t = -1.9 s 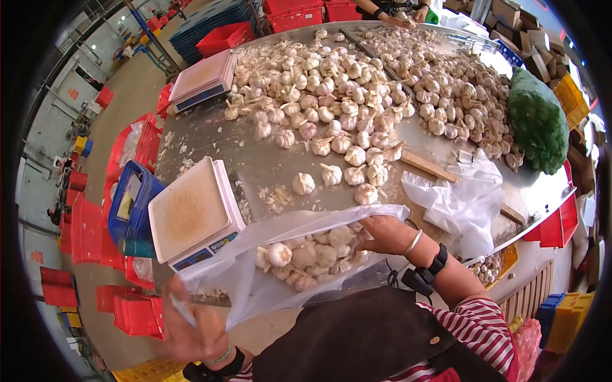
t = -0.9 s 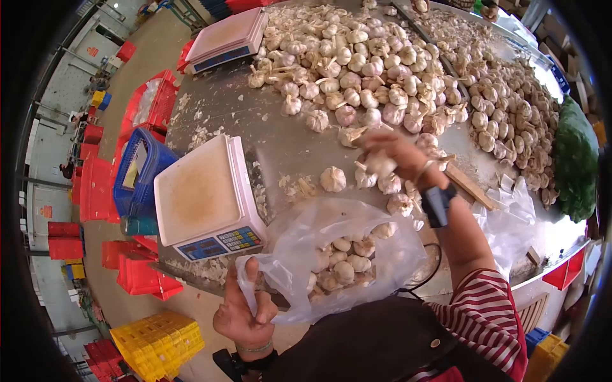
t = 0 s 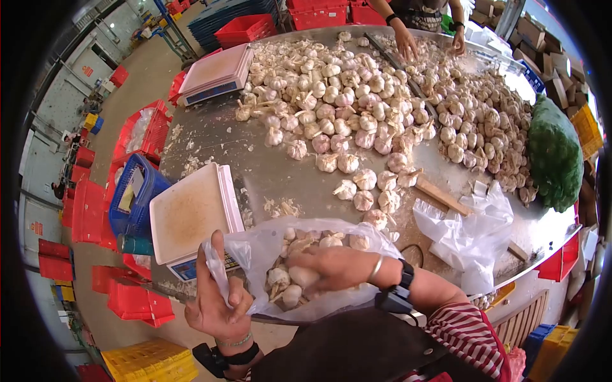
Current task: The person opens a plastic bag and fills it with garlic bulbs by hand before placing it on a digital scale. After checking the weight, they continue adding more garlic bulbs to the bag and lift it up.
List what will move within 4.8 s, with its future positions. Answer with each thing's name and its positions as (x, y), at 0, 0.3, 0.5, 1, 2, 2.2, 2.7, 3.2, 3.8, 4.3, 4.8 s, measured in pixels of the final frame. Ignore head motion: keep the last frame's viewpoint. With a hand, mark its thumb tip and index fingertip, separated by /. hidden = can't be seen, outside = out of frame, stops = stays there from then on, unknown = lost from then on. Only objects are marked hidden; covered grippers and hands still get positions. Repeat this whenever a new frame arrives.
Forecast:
translucent plastic bag: (306, 267) (296, 266) (298, 258) (298, 237) (301, 238) (297, 241) (306, 249) (303, 253) (303, 251) (286, 249) (303, 255)
white garlic bulb: (304, 275) (297, 271) (292, 262) (292, 244) hidden hidden hidden hidden hidden hidden hidden
large white garlic bulb: (300, 254) (296, 251) (294, 242) (295, 230) (298, 233) (297, 235) hidden hidden hidden hidden hidden
white garlic bulb: hidden hidden hidden (325, 127) (323, 127) (337, 125) (280, 263) (284, 247) (286, 244) (275, 245) (288, 249)
pinkish garlic bulb: hidden hidden hidden hidden hidden hidden (351, 152) (351, 152) (345, 156) (309, 229) (298, 270)
left hand: (183, 300)/(204, 237) (174, 295)/(198, 237) (172, 282)/(195, 234) (183, 258)/(208, 222) (199, 253)/(221, 221) (192, 263)/(213, 226) (171, 280)/(194, 224) (172, 284)/(190, 236) (175, 275)/(197, 230) (179, 274)/(200, 223) (180, 285)/(200, 232)
right hand: (316, 294)/(288, 268) (312, 271)/(294, 247) (323, 208)/(319, 203) (337, 130)/(338, 121) (320, 130)/(330, 131) (331, 129)/(334, 136) (290, 280)/(286, 258) (363, 186)/(361, 169) (345, 163)/(347, 156) (319, 243)/(298, 211) (356, 206)/(356, 197)

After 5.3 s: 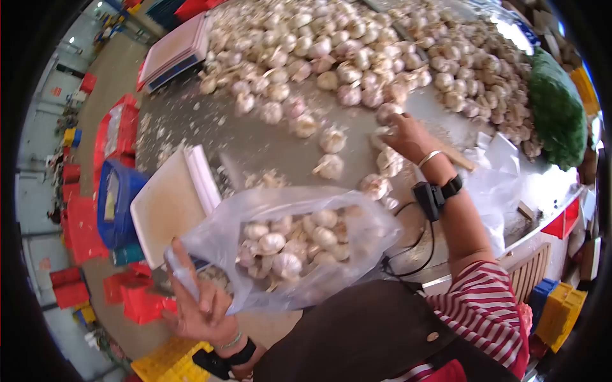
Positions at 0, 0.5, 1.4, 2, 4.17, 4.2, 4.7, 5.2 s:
translucent plastic bag: (292, 246) (280, 260) (315, 279) (346, 290) (351, 273) (349, 278) (316, 324) (291, 334)
white garlic bulb: (272, 243) (259, 257) (302, 303) hidden hidden hidden hidden hidden
pinkish garlic bulb: (287, 265) (274, 277) (317, 317) hidden hidden hidden hidden hidden
pinkish garlic bulb: (382, 138) (377, 136) (361, 223) hidden hidden hidden hidden hidden
white garlic bulb: hidden hidden hidden hidden (406, 130) (408, 150) (287, 255) (290, 255)
left hand: (158, 313)/(169, 246) (183, 318)/(179, 254) (178, 358)/(190, 343) outside (225, 364)/(234, 348) (225, 364)/(234, 347) (213, 370)/(217, 355) (211, 357)/(225, 350)
right hand: (385, 139)/(386, 125) (376, 146)/(381, 131) (367, 237)/(362, 209) (408, 272)/(395, 246) (415, 146)/(401, 123) (415, 169)/(397, 142) (296, 266)/(281, 246) (294, 272)/(288, 240)

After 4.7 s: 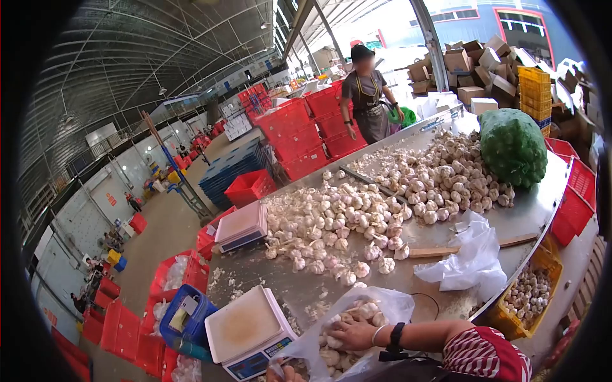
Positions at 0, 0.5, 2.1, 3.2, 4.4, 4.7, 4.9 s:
translucent plastic bag: (349, 334) (336, 353) (380, 323) (383, 327) (416, 319) (390, 328) (388, 329)
left hand: (272, 380)/(279, 370) outside (349, 361)/(346, 355) (302, 333)/(311, 332) (290, 376)/(294, 354) (289, 380)/(290, 362) (305, 374)/(305, 359)
right hand: (342, 346)/(330, 333) (341, 349)/(335, 329) (414, 324)/(408, 309) (411, 294)/(413, 295) (469, 264)/(460, 248) (444, 280)/(441, 276) (433, 279)/(435, 272)

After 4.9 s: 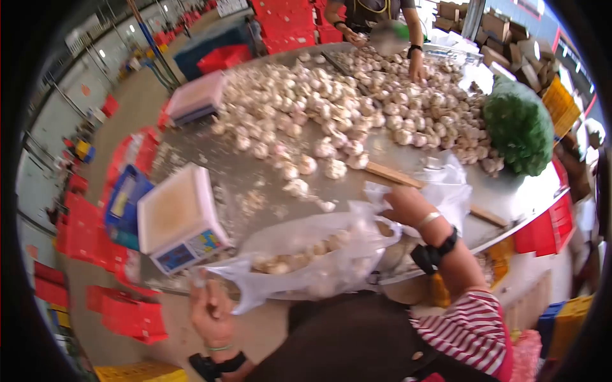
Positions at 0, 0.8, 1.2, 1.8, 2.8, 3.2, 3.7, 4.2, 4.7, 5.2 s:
translucent plastic bag: (306, 256) (294, 234) (306, 224) (309, 228) (285, 231) (290, 239) (289, 237) (310, 249) stops
handful of garlic bulbs: hidden (303, 170) (323, 149) (422, 44) (296, 250) (324, 240) (306, 249) (352, 237) (360, 233) (360, 232)
left hand: (196, 289)/(201, 269) (211, 256)/(219, 252) (225, 234)/(229, 228) (231, 247)/(234, 243) (194, 278)/(190, 241) (196, 272)/(194, 238) (206, 275)/(203, 245) (268, 272)/(265, 268) (268, 280)/(260, 274) (270, 281)/(261, 275)
right hand: (382, 210)/(387, 202) (299, 171)/(299, 166) (319, 156)/(320, 148) (380, 58)/(383, 16) (297, 257)/(285, 228) (320, 237)/(326, 229) (318, 257)/(305, 237) (353, 250)/(349, 221) (362, 241)/(360, 216) (362, 240)/(360, 216)

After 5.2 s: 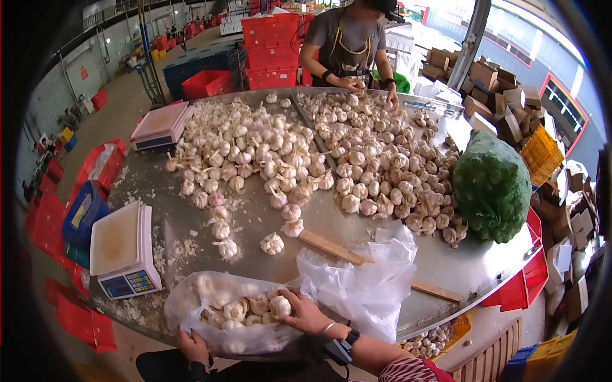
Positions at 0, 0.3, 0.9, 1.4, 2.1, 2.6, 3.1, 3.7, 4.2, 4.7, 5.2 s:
translucent plastic bag: (234, 313) (235, 312) (235, 314) (228, 311) (237, 312) (228, 304) (227, 301) (225, 307) (232, 311) (202, 302) (193, 296)
left hand: (192, 332)/(185, 325) (193, 331)/(185, 323) (197, 330)/(190, 323) (192, 329)/(189, 323) (180, 325)/(180, 318) (182, 316)/(183, 311) (181, 309)/(183, 306) (182, 319)/(181, 317) (181, 324)/(180, 316) (127, 324)/(131, 311) (123, 322)/(134, 289)
right hand: (277, 317)/(282, 291) (277, 317)/(282, 292) (276, 319)/(283, 290) (300, 322)/(297, 312) (269, 219)/(271, 207) (261, 196)/(260, 190) (250, 155)/(256, 151) (259, 176)/(258, 161) (272, 189)/(273, 183) (255, 199)/(260, 193) (254, 199)/(259, 194)

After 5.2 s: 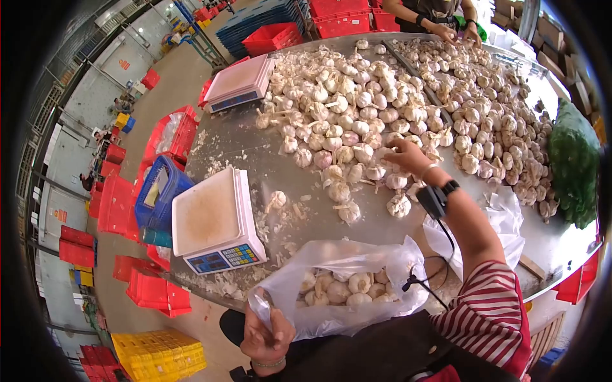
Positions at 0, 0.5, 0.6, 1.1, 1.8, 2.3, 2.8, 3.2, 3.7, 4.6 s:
translucent plastic bag: (342, 286) (332, 284) (331, 286) (338, 282) (337, 267) (333, 266) (316, 270) (325, 254) (331, 264) (360, 280)
white garlic bulb: (386, 156) (318, 279) (316, 274) (314, 272) hidden hidden hidden hidden hidden hidden
white garlic bulb: hidden hidden hidden hidden (331, 143) (328, 148) (312, 274) (326, 257) (325, 268) hidden
cream garlic bulb: hidden hidden hidden hidden hidden (324, 128) (324, 128) (326, 136) (325, 163) (423, 238)
left hand: (252, 336)/(257, 287) (249, 324)/(252, 270) (243, 324)/(244, 274) (245, 329)/(244, 282) (247, 304)/(251, 267) (246, 301)/(250, 269) (237, 315)/(238, 266) (241, 297)/(248, 262) (259, 292)/(274, 264) (298, 320)/(305, 290)
right hand: (386, 158)/(387, 151) (331, 301)/(319, 271) (337, 298)/(323, 277) (358, 182)/(352, 169) (335, 147)/(335, 139) (333, 161)/(330, 152) (322, 286)/(301, 266) (330, 146)/(327, 140) (330, 179)/(326, 157) (431, 236)/(414, 218)

